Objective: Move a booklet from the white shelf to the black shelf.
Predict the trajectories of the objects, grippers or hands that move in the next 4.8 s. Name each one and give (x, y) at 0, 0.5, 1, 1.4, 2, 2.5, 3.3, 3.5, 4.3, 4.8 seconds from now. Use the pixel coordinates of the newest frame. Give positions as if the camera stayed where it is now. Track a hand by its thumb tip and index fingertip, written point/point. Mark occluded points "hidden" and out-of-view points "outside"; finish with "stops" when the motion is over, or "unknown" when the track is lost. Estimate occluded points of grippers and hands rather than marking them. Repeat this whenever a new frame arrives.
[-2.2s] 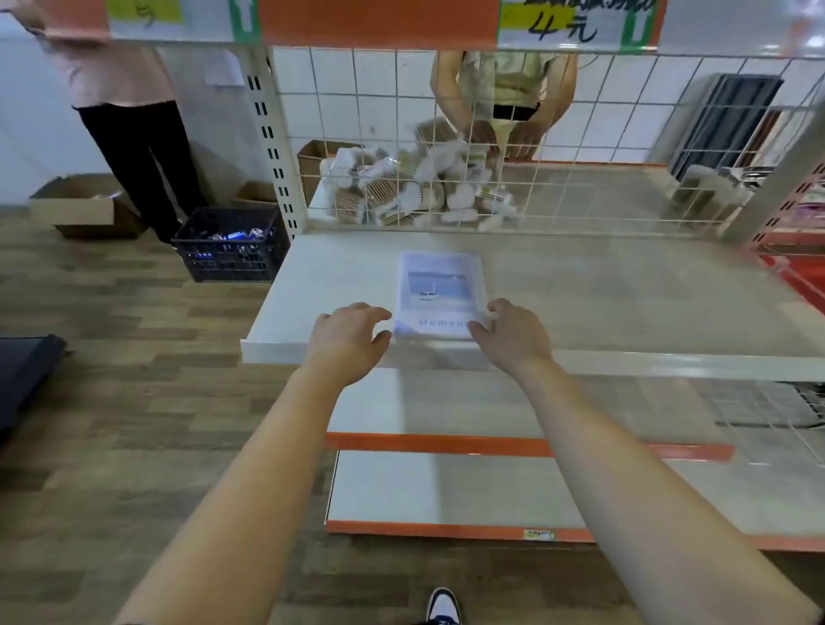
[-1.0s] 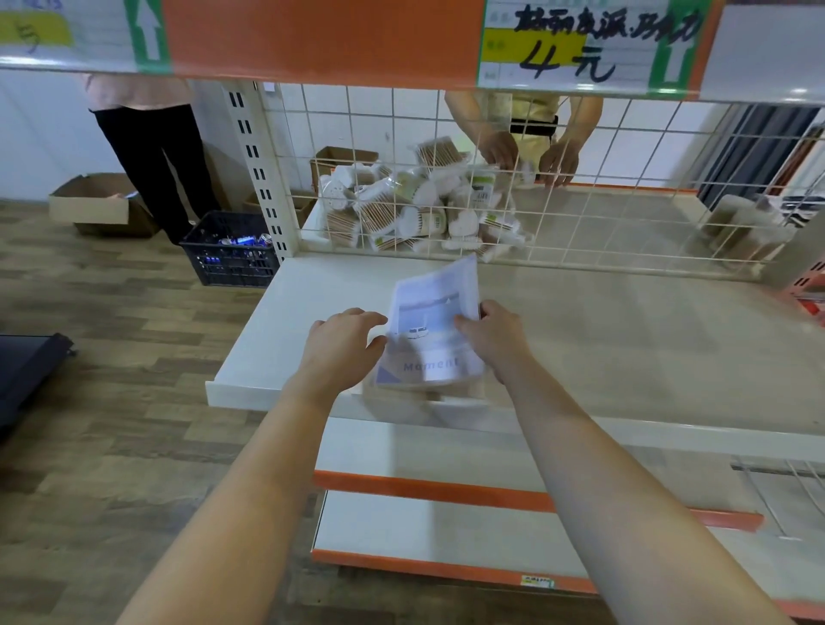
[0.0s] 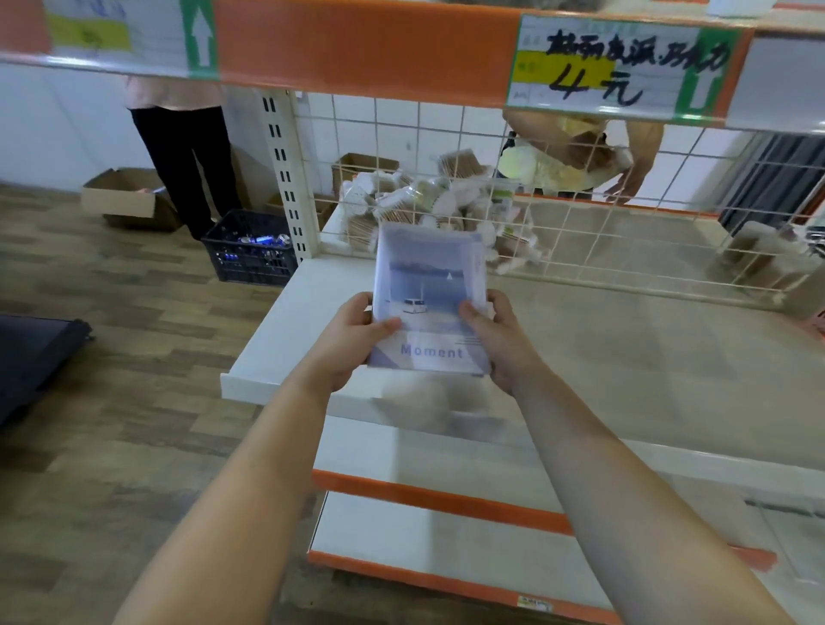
blue Every Moment sailboat booklet: (429, 300) (174, 333) outside outside outside outside outside outside outside outside
left hand: (397, 319)/(395, 308) (90, 375)/(88, 361) outside outside outside outside outside outside outside outside
right hand: (459, 307)/(469, 302) (214, 324)/(209, 308) outside outside outside outside outside outside outside outside

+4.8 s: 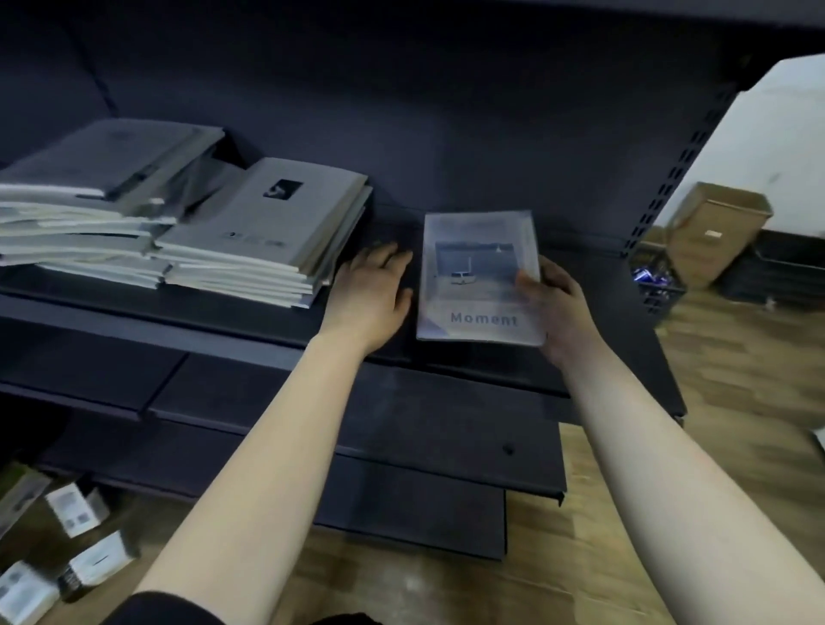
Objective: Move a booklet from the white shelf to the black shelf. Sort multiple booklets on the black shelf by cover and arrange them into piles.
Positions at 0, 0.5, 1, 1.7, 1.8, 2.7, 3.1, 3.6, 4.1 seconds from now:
blue Every Moment sailboat booklet: (480, 277) (471, 278) (447, 271) (424, 259) stops
cream Time Memory booklet: (267, 211) (267, 211) (267, 211) (267, 211) (267, 211) (267, 211) (267, 211) (277, 219) (282, 166)
left hand: (406, 285)/(404, 246) (395, 272)/(401, 246) (398, 270)/(401, 246) (394, 289)/(399, 262) (395, 290)/(400, 263) (365, 312)/(378, 284) (245, 269)/(269, 246) (230, 268)/(240, 233) (225, 190)/(240, 172)
right hand: (513, 276)/(509, 260) (498, 273)/(496, 274) (465, 274)/(477, 279) (447, 258)/(463, 267) (445, 257)/(464, 266) (395, 238)/(383, 247) (290, 237)/(313, 245) (287, 255)/(305, 246) (264, 106)/(261, 154)

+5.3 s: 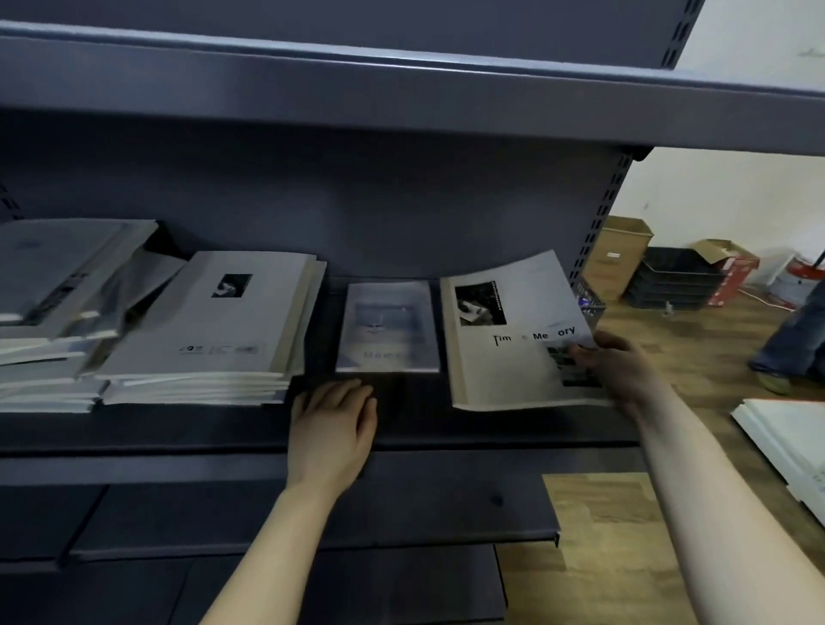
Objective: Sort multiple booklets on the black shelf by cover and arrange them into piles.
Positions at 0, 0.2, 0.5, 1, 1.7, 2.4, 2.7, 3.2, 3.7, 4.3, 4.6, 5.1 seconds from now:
cream Time Memory booklet: (522, 335) (527, 349) (525, 348) (520, 346) (521, 344) (514, 352) stops
cream Time Memory booklet: (215, 313) (215, 313) (215, 313) (215, 313) (215, 313) (215, 313) (215, 313) (215, 313) (230, 315) (282, 287) (270, 254) (310, 256)
left hand: (369, 400)/(366, 394) (370, 402)/(360, 397) (370, 405)/(360, 401) (373, 405)/(361, 401) (369, 409)/(361, 400) (367, 405)/(370, 379) (312, 391)/(323, 361) (197, 390)/(208, 350) (214, 395)/(219, 355) (215, 372)/(216, 325) (264, 336)/(265, 265) (272, 294)/(269, 281)
right hand: (567, 353)/(564, 343) (571, 365)/(565, 356) (565, 362)/(567, 359) (565, 361)/(569, 365) (561, 358)/(585, 358) (486, 344)/(485, 341) (360, 354)/(348, 357) (243, 344)/(274, 347) (271, 358)/(279, 359) (320, 295)/(328, 295) (282, 255)/(287, 258) (321, 320)/(308, 317)

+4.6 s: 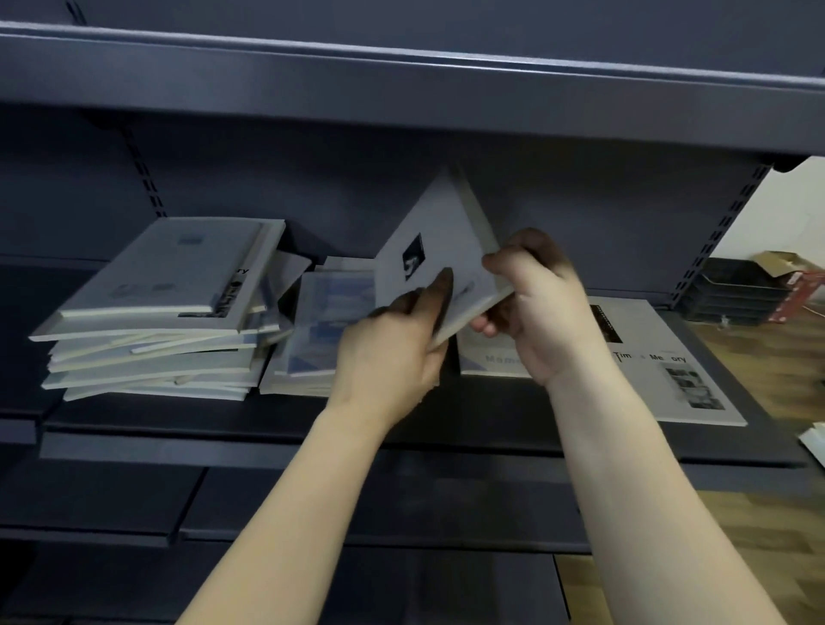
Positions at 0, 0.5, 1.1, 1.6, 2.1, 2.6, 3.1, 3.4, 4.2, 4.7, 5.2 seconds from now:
cream Time Memory booklet: (436, 258) (463, 260) (617, 296) (637, 360) (625, 356) (629, 356) (627, 354) (627, 355) (642, 355) stops
blue Fine Day cloud booklet: (327, 322) (327, 322) (327, 322) (327, 322) (327, 322) (327, 322) (327, 322) (327, 322) (327, 322) (350, 313) (388, 339)
left hand: (443, 338)/(449, 269) (466, 298)/(451, 285) (538, 372)/(522, 342) (543, 391)/(513, 363) (544, 395)/(512, 363) (548, 397)/(508, 367) (545, 397)/(509, 369) (544, 397)/(508, 370) (458, 379)/(451, 344) (347, 358)/(342, 332) (340, 358)/(337, 329)
right hand: (483, 260)/(492, 263) (481, 324)/(464, 321) (681, 321)/(689, 318) (702, 377)/(701, 365) (694, 371)/(705, 377) (699, 429)/(693, 393) (694, 422)/(692, 387) (695, 421)/(694, 387) (502, 358)/(487, 351) (382, 338)/(419, 332) (426, 355)/(435, 361)

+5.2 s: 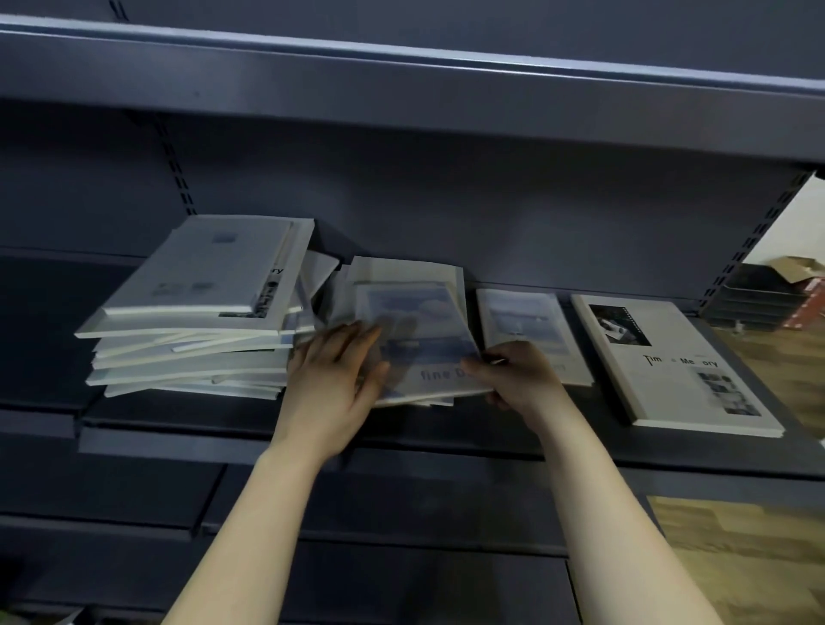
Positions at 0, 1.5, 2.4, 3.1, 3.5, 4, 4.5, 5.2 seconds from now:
blue Fine Day cloud booklet: (420, 341) (552, 332) (533, 333) stops
pale green Time Memory landscape booklet: (406, 272) (406, 272) (406, 272) (406, 272) (407, 324) (526, 311) (558, 290) (581, 334)
left hand: (381, 362)/(373, 331) (545, 423)/(522, 398) (542, 429)/(521, 409) (479, 454)/(480, 428) (478, 453)/(480, 425) (514, 417)/(508, 375) (517, 339)/(526, 297) (561, 348)/(522, 304)
right hand: (460, 359)/(469, 366) (598, 364)/(590, 345) (568, 381)/(571, 358) (444, 348)/(460, 358) (454, 353)/(458, 357) (565, 332)/(585, 319) (609, 294)/(574, 313) (577, 370)/(576, 345)

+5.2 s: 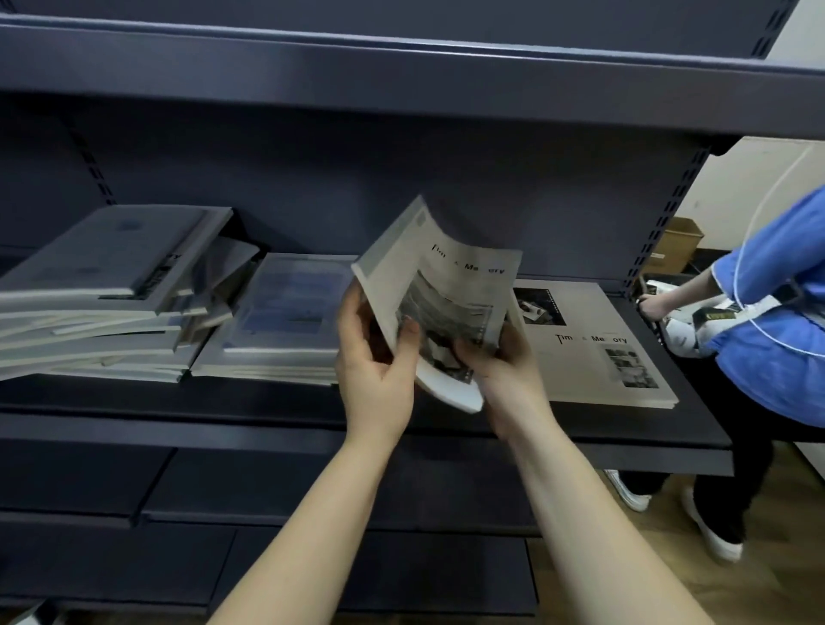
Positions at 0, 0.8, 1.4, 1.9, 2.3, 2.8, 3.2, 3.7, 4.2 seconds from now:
pale green Time Memory landscape booklet: (441, 307) (598, 347) (582, 334) stops
blue seascape booklet with translucent cover: (289, 307) (289, 307) (289, 307) (289, 307) (289, 307) (289, 307) (289, 307) (293, 305) (318, 315)
left hand: (412, 319)/(371, 277) (482, 392)/(469, 385) (484, 394)/(468, 381) (483, 394)/(468, 380) (484, 396)/(469, 380) (474, 402)/(471, 382) (388, 392)/(391, 382) (293, 402)/(292, 407) (291, 404)/(290, 406)
right hand: (455, 344)/(459, 320) (641, 362)/(634, 347) (621, 352)/(640, 351) (612, 393)/(617, 364) (620, 412)/(620, 356) (622, 407)/(612, 357) (458, 331)/(444, 327) (301, 329)/(367, 313) (347, 336)/(359, 345)

